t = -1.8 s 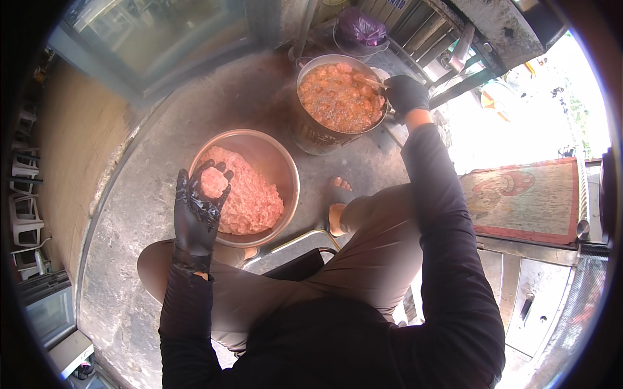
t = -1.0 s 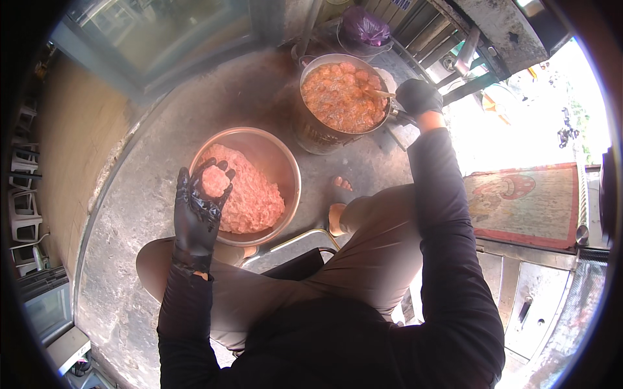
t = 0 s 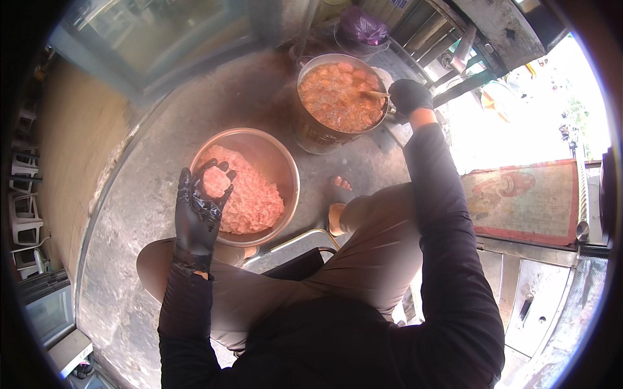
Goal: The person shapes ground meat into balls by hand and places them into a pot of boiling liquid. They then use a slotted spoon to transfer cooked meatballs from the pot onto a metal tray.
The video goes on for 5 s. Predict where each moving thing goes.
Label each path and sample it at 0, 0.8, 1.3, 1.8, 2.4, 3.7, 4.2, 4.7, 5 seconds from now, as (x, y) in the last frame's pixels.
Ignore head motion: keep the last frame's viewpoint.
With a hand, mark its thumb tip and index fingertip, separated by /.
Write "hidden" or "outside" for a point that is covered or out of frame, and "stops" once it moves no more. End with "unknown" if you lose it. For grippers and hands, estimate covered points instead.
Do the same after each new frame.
pink raw meatball: (216, 181) (216, 182) (210, 172) hidden hidden (390, 83) (369, 85) (368, 95) (368, 95)
wooden spoon: (375, 94) (378, 94) (368, 87) (280, 180) stops
left hand: (184, 174)/(214, 161) (186, 173)/(215, 161) (181, 166)/(208, 154) (233, 143)/(237, 139) (226, 143)/(214, 129) (169, 179)/(196, 158) (175, 176)/(203, 161) stops
right hand: (397, 92)/(394, 92) (401, 90)/(402, 93) (390, 94)/(387, 88) (290, 163)/(278, 145) (285, 165)/(272, 157) (382, 92)/(382, 83) (368, 90)/(370, 83) (374, 79)/(374, 78) (361, 87)/(363, 84)

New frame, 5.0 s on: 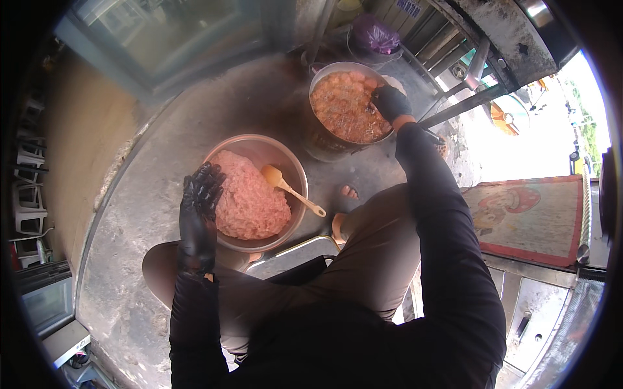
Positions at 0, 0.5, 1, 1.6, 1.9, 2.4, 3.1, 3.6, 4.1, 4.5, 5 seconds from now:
left hand: (186, 180)/(208, 165) (179, 179)/(197, 162) (187, 177)/(202, 161) (169, 160)/(206, 138) (191, 159)/(213, 142) (195, 161)/(210, 153) (205, 187)/(216, 180) (228, 181)/(241, 174) (233, 200)/(246, 193) (240, 198)/(254, 192) outside
right hand: (372, 97)/(374, 94) (301, 178)/(306, 175) (449, 48)/(438, 30) (399, 92)/(379, 82) (295, 190)/(294, 176) (373, 95)/(369, 83) unknown

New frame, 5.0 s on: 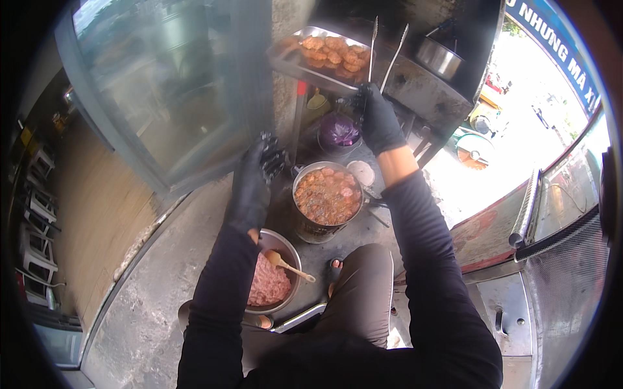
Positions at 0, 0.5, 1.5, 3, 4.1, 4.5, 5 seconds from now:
metal tongs: (383, 63) (305, 175) (345, 203) (345, 206) (341, 205) (330, 197) (333, 195)
metal tray of fried meatballs: (321, 60) (260, 181) (261, 229) (277, 240) stops
left hand: (255, 136)/(269, 135) (213, 208)/(220, 212) (231, 262)/(236, 262) (249, 270)/(251, 269) stops
right hand: (363, 84)/(354, 89) (294, 213)/(294, 221) (358, 210)/(362, 205) (365, 218)/(360, 220) (356, 214)/(357, 216) (340, 206)/(347, 208) (347, 205)/(351, 204)

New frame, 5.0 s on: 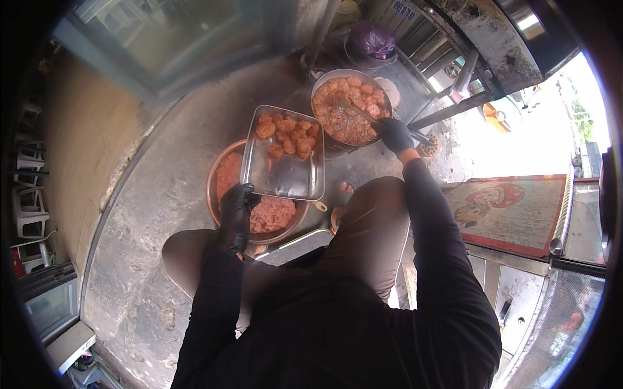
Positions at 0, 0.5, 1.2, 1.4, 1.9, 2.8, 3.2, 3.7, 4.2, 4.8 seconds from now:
metal tongs: (357, 111) (384, 107) (357, 123) (351, 134) (349, 133) (344, 121) (345, 120) (348, 121) (349, 115) (356, 116)
metal tray of fried meatballs: (284, 153) (287, 153) (271, 146) stops
right hand: (373, 126)/(375, 126) (401, 128)/(394, 128) (376, 134)/(384, 132) (371, 143)/(378, 139) (371, 143)/(376, 141) (361, 134)/(366, 133) (364, 131)/(370, 132) (364, 132)/(368, 132) (367, 127)/(372, 126) (371, 127)/(378, 127)

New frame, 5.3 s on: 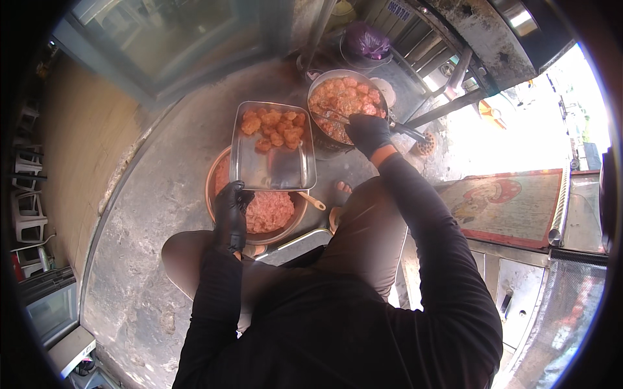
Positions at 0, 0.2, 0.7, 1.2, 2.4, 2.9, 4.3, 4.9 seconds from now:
metal tongs: (332, 117) (336, 115) (347, 113) (341, 115) (353, 111) (366, 111) (372, 129) (370, 135)
right hand: (349, 127)/(355, 127) (350, 125)/(354, 125) (362, 124)/(367, 124) (356, 125)/(362, 126) (366, 123)/(373, 123) (383, 125)/(384, 125) (392, 140)/(393, 135) (390, 152)/(391, 150)

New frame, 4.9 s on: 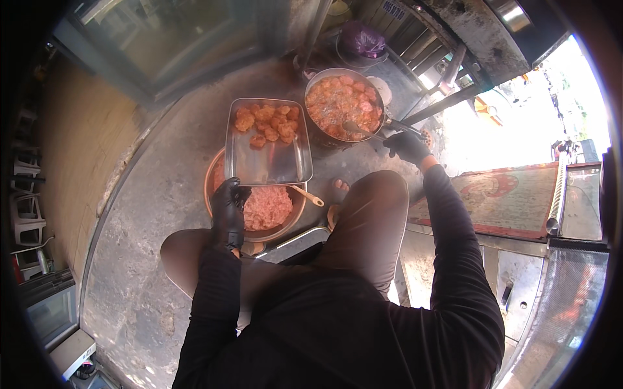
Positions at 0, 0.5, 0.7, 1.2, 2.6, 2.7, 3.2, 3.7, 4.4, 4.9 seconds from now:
metal tongs: (367, 132) (362, 134) (368, 133) (372, 129) (372, 131) (368, 133) (377, 123) (375, 128) (381, 123) (351, 124)
right hand: (387, 149)/(388, 147) (380, 145)/(385, 140) (387, 146)/(386, 140) (389, 134)/(394, 133) (391, 138)/(396, 132) (387, 141)/(390, 133) (395, 131)/(399, 130) (388, 136)/(393, 134) (396, 135)/(396, 129) (375, 136)/(378, 132)

